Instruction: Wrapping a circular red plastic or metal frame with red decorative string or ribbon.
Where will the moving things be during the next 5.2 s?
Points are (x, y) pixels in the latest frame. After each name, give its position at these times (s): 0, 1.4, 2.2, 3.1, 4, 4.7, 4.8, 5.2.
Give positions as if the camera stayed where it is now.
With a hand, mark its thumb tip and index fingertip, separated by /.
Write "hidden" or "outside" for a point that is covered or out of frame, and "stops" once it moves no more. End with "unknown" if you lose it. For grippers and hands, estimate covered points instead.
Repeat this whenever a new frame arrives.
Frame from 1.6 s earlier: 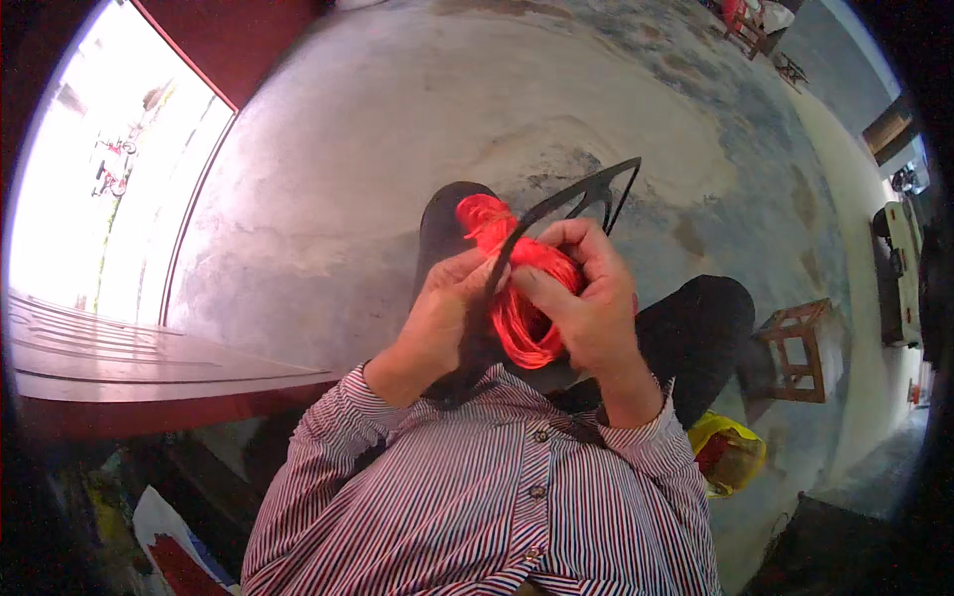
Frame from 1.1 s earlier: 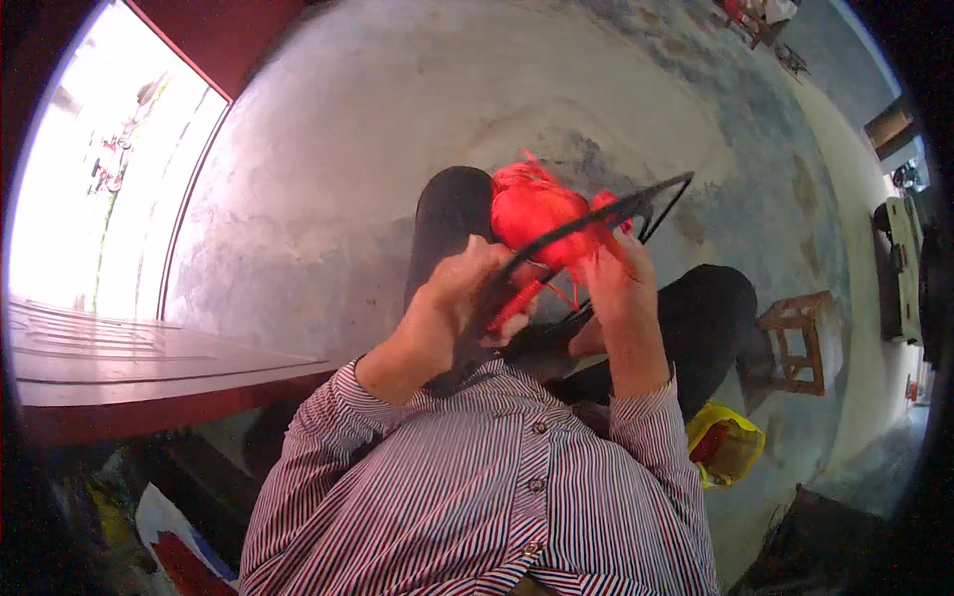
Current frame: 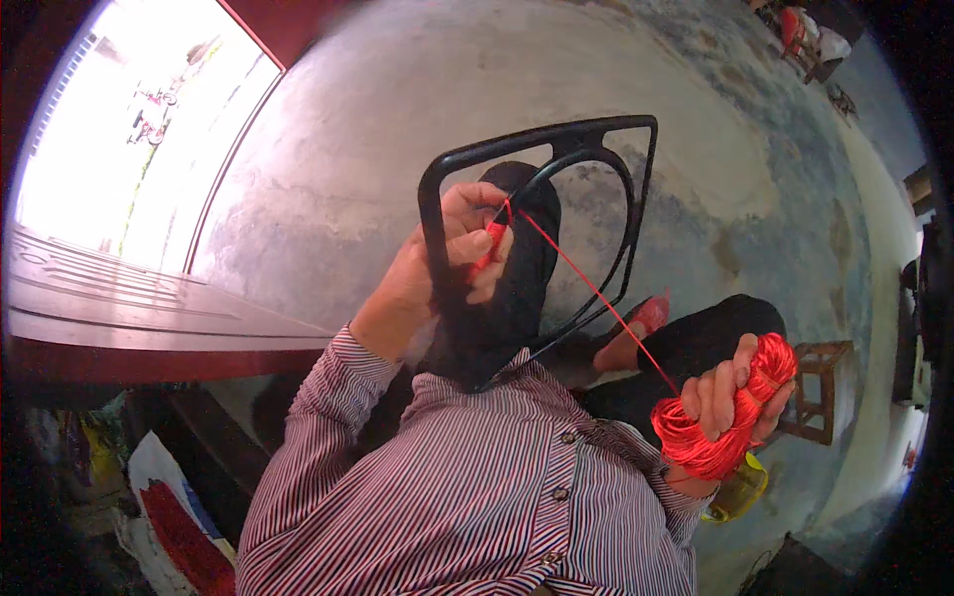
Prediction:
black plastic frame with inner ring: (543, 243) (588, 260) (588, 259) (605, 272) (582, 260) (628, 315) (619, 303) (595, 267)
bundle of red string: (724, 410) (674, 334) (601, 310) (649, 300) (609, 324) (614, 313) (626, 258) (670, 323)
left hand: (489, 229)/(484, 213) (529, 241)/(542, 250) (537, 247)/(554, 243) (541, 254)/(563, 264) (535, 240)/(553, 240) (565, 249)/(600, 268) (564, 265)/(598, 283) (562, 273)/(572, 241)
right hand: (800, 384)/(747, 374) (723, 292)/(685, 263) (616, 297)/(611, 248) (720, 300)/(695, 265) (647, 293)/(633, 254) (655, 261)/(606, 230) (678, 252)/(641, 220) (731, 335)/(692, 277)

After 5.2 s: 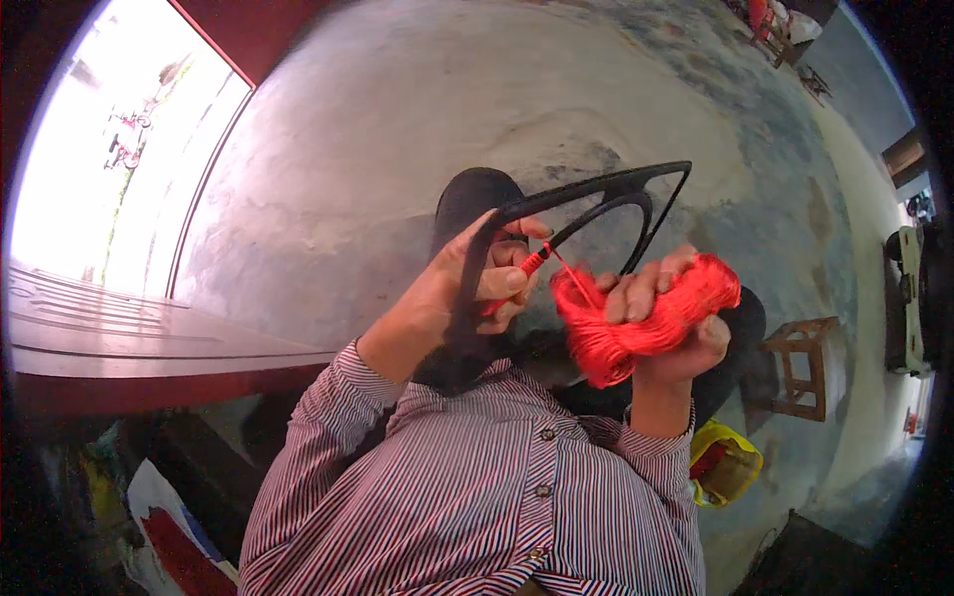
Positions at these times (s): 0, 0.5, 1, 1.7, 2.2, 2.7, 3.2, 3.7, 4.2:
black plastic frame with inner ring: (560, 265) (556, 261) (559, 264) (569, 270) (518, 244) (557, 257) (594, 288) (582, 274) (563, 264)
bundle of red string: (641, 316) (677, 251) (540, 280) (628, 259) (688, 305) (549, 284) (548, 314) (605, 291) (662, 380)
left hand: (527, 274)/(537, 242) (503, 253)/(508, 241) (518, 249)/(542, 243) (520, 269)/(543, 257) (464, 231)/(484, 221) (510, 228)/(543, 232) (520, 266)/(555, 258) (482, 217)/(560, 265) (519, 252)/(532, 220)
right hand: (705, 323)/(660, 268) (736, 243)/(708, 220) (598, 248)/(593, 239) (685, 270)/(652, 231) (759, 281)/(721, 246) (559, 272)/(575, 236) (620, 254)/(582, 248) (665, 254)/(627, 248) (726, 315)/(661, 301)

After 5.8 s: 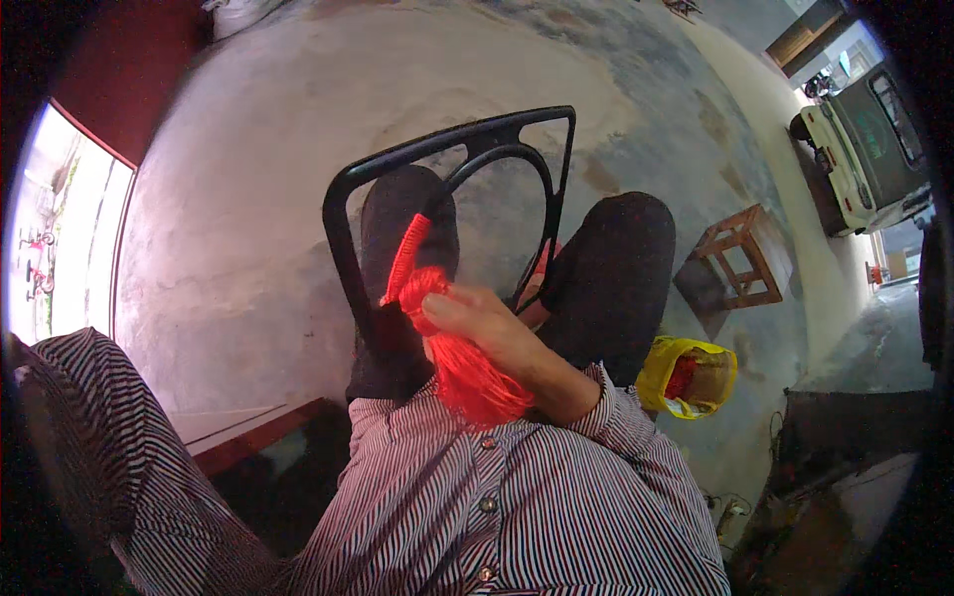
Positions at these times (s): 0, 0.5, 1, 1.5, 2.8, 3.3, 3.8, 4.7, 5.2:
black plastic frame with inner ring: (462, 238) (479, 247) (482, 234) (485, 238) (487, 255) (480, 253) (479, 257) (532, 288) (415, 252)
bundle of red string: (459, 355) (477, 374) (472, 363) (468, 373) (490, 375) (632, 262) (491, 361) (505, 248) (689, 335)
right hand: (422, 297)/(408, 320) (441, 326)/(422, 342) (432, 307)/(417, 328) (427, 317)/(405, 332) (455, 355)/(429, 341) (672, 201)/(618, 191) (504, 340)/(480, 255) (551, 197)/(489, 181) (757, 274)/(719, 281)

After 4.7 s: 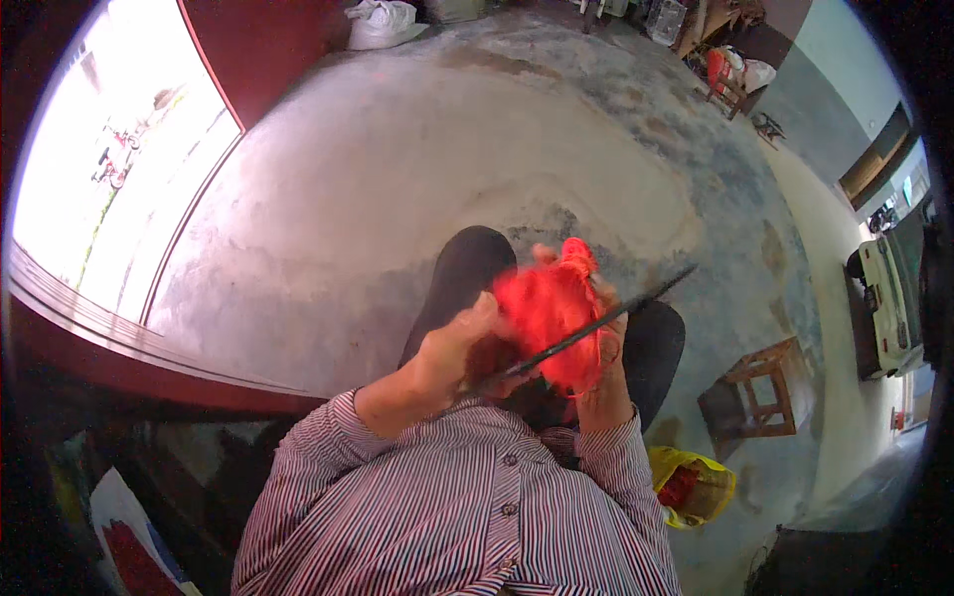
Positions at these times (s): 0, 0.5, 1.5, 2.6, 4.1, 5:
black plastic frame with inner ring: (566, 346) (489, 291) (535, 313) (481, 286) (511, 292) (532, 311)
bundle of red string: (555, 313) (683, 414) (520, 329) (690, 418) (670, 383) (535, 344)
left hand: (484, 295)/(530, 327) (441, 283)/(455, 273) (508, 316)/(526, 308) (445, 278)/(451, 252) (470, 283)/(488, 263) (486, 313)/(521, 295)
right hand: (600, 281)/(557, 259) (752, 372)/(716, 370) (558, 315)/(563, 296) (742, 371)/(705, 383) (736, 370)/(696, 350) (545, 335)/(559, 291)

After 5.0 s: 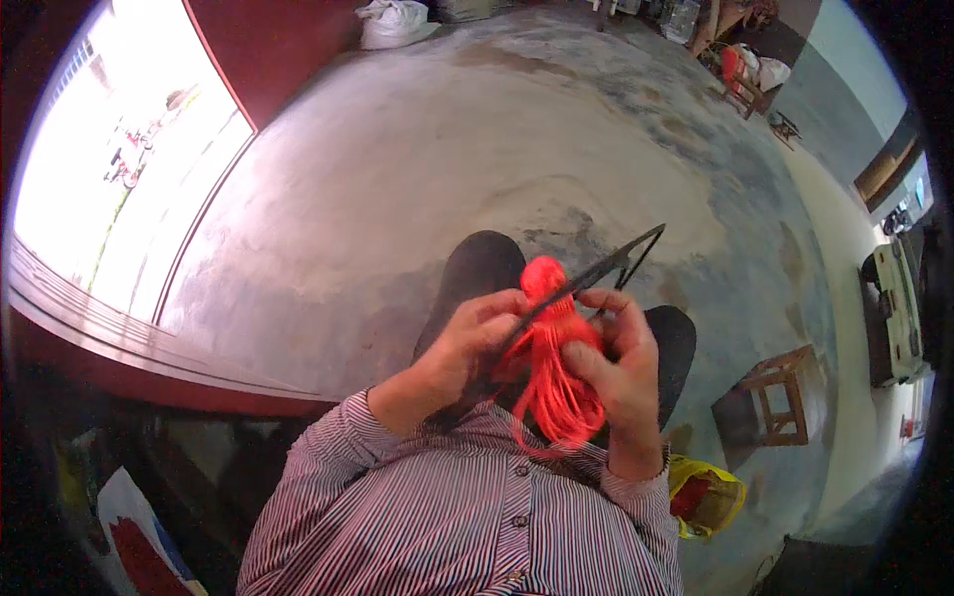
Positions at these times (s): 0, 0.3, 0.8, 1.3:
black plastic frame with inner ring: (555, 325) (580, 342) (561, 320) (542, 307)
bundle of red string: (556, 358) (557, 347) (614, 354) (635, 336)
left hand: (507, 326)/(543, 307) (535, 328)/(568, 327) (523, 303)/(541, 309) (507, 306)/(519, 281)
right hand: (566, 349)/(583, 302) (623, 312)/(603, 305) (666, 336)/(633, 315) (693, 315)/(657, 301)

